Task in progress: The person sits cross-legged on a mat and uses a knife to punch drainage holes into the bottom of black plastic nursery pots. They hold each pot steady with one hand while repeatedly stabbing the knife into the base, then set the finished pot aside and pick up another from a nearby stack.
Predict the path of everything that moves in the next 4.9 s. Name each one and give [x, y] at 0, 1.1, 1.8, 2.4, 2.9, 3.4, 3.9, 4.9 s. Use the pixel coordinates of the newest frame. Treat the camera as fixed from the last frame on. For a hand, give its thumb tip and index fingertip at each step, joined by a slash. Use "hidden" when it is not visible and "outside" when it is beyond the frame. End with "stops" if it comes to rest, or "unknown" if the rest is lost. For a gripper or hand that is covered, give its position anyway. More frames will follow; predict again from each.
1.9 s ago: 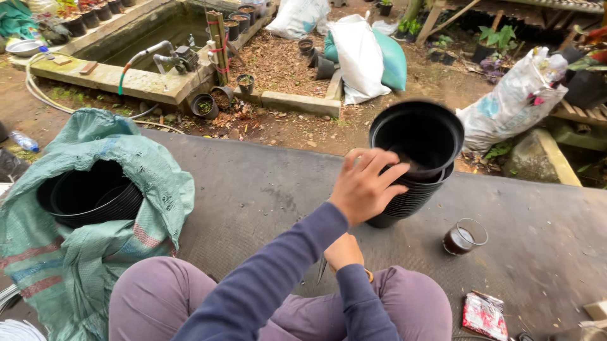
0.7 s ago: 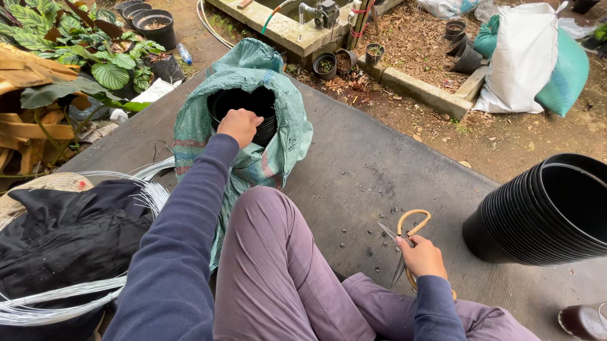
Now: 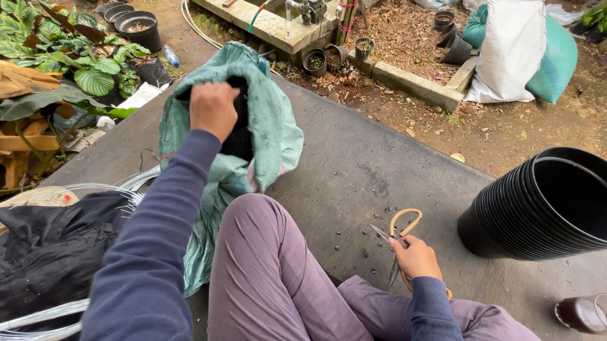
scissors with tan loop handles: [400, 247] [417, 238] [406, 245] [406, 266] stops
black plastic nursery pot: [226, 114] [376, 210] [377, 204] [394, 209] [398, 211] [399, 212] [394, 209] [399, 213]
left hand: [242, 90]/[234, 97] [358, 155]/[353, 158] [381, 215]/[383, 187] [422, 229]/[422, 201] [433, 239]/[428, 210] [436, 238]/[429, 209] [427, 227]/[421, 202] [429, 236]/[421, 212]
right hand: [392, 239]/[400, 245] [414, 235]/[422, 236] [400, 235]/[410, 236] outside outside outside outside outside

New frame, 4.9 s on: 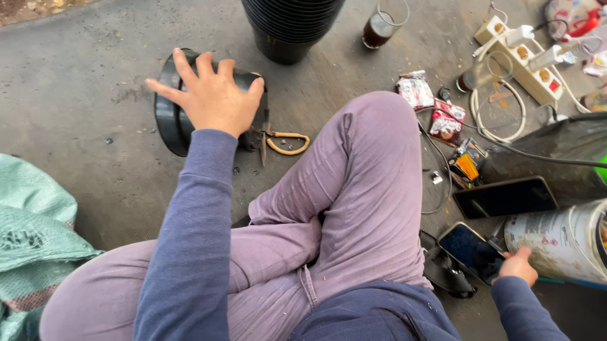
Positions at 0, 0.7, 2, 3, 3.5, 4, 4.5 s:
scissors with tan loop handles: [271, 135] [271, 135] [238, 88] [233, 90] [232, 88] [243, 86] [238, 90]
black plastic nursery pot: [211, 105] [208, 107] [161, 113] [169, 113] [170, 112] [180, 111] [187, 114]
left hand: [256, 82]/[229, 67] [218, 72]/[211, 68] [138, 73]/[139, 72] [159, 75]/[155, 70] [161, 75]/[157, 71] [190, 79]/[181, 72] [205, 84]/[196, 76]
right hand: [532, 242]/[502, 252] [311, 120]/[312, 110] [231, 88]/[236, 96] [233, 90]/[237, 90] [232, 90]/[237, 88] [247, 94]/[258, 91] [242, 96]/[251, 93]

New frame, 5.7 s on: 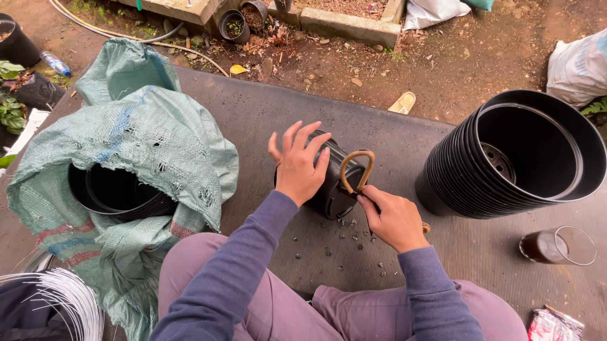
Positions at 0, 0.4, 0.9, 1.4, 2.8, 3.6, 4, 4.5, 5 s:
scissors with tan loop handles: [359, 192] [352, 200] [354, 210] [358, 201] [355, 202] [369, 210] [372, 208] [369, 210] [364, 214]
black plastic nursery pot: [321, 178] [318, 181] [317, 181] [319, 181] [318, 165] stops
left hand: [326, 154]/[327, 139] [338, 162]/[342, 157] [334, 160]/[338, 157] [333, 153]/[329, 151] [336, 154]/[328, 140] [322, 145]/[314, 136] stops
right hand: [361, 199]/[363, 195] [352, 205]/[355, 200] [352, 207]/[354, 211] [354, 194]/[348, 199] [356, 204]/[360, 206] [370, 209]/[373, 210] [372, 208]/[377, 212] [370, 210]/[375, 214] [364, 218]/[372, 222]

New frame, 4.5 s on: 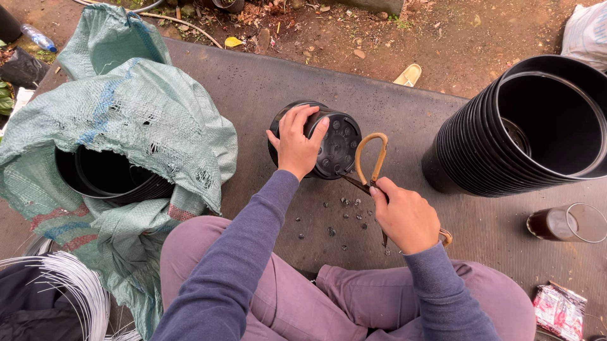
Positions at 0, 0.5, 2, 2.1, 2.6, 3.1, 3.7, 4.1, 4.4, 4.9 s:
scissors with tan loop handles: [374, 189] [368, 192] [376, 186] [377, 185] [377, 185] [378, 186] [370, 189] [362, 188] [359, 185] [362, 176]
right hand: [374, 188]/[380, 193] [368, 197]/[376, 201] [378, 186]/[382, 185] [379, 185]/[382, 186] [379, 186]/[382, 189] [379, 186]/[383, 189] [371, 190]/[379, 194] [360, 184]/[360, 186] [360, 181]/[354, 187] [365, 179]/[366, 173]

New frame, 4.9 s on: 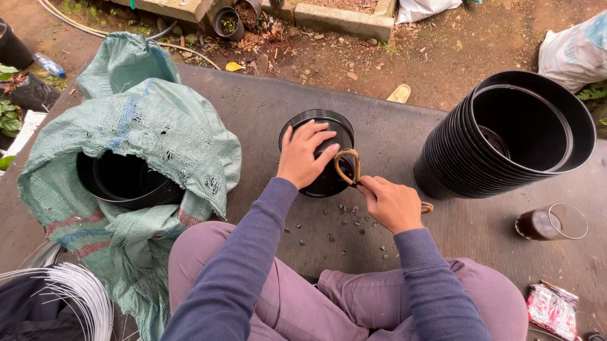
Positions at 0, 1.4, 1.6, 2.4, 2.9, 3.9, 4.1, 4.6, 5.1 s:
black plastic nursery pot: [318, 153] [305, 161] [309, 167] [297, 166] stops
left hand: [335, 147]/[330, 131] [332, 150]/[335, 147] [338, 163]/[342, 155] [320, 149]/[322, 146] [319, 152]/[320, 144] [324, 151]/[324, 144] stops
right hand: [361, 187]/[362, 182] [358, 179]/[361, 180] [358, 186]/[356, 194] [358, 188]/[359, 188] [355, 186]/[356, 187] [357, 186]/[360, 189] [354, 189]/[360, 193] [360, 187]/[364, 189] [364, 184]/[370, 188]

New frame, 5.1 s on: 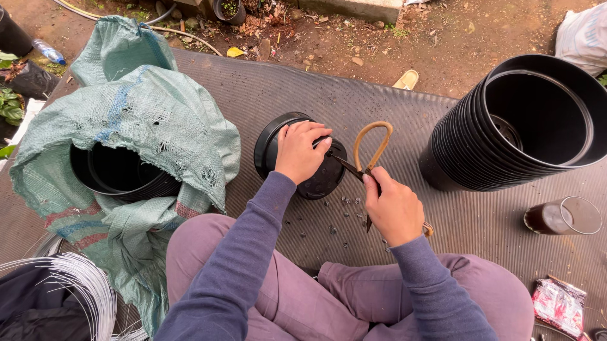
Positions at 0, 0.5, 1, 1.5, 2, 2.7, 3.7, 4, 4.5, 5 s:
scissors with tan loop handles: [366, 175] [363, 176] [364, 176] [363, 176] [358, 179] [355, 180] [358, 177] [354, 181] [352, 182] [357, 176]
left hand: [328, 141]/[328, 133] [329, 141]/[330, 134] [329, 141]/[330, 133] [330, 141]/[330, 134] [328, 140]/[329, 133] [326, 142]/[327, 134] [321, 160]/[326, 134] stops
right hand: [367, 176]/[373, 180] [364, 177]/[369, 179] [365, 177]/[370, 179] [364, 177]/[369, 179] [358, 181]/[364, 187] [357, 183]/[363, 189] [360, 180]/[366, 187] [356, 185]/[361, 190] [353, 184]/[360, 189] [359, 179]/[365, 183]

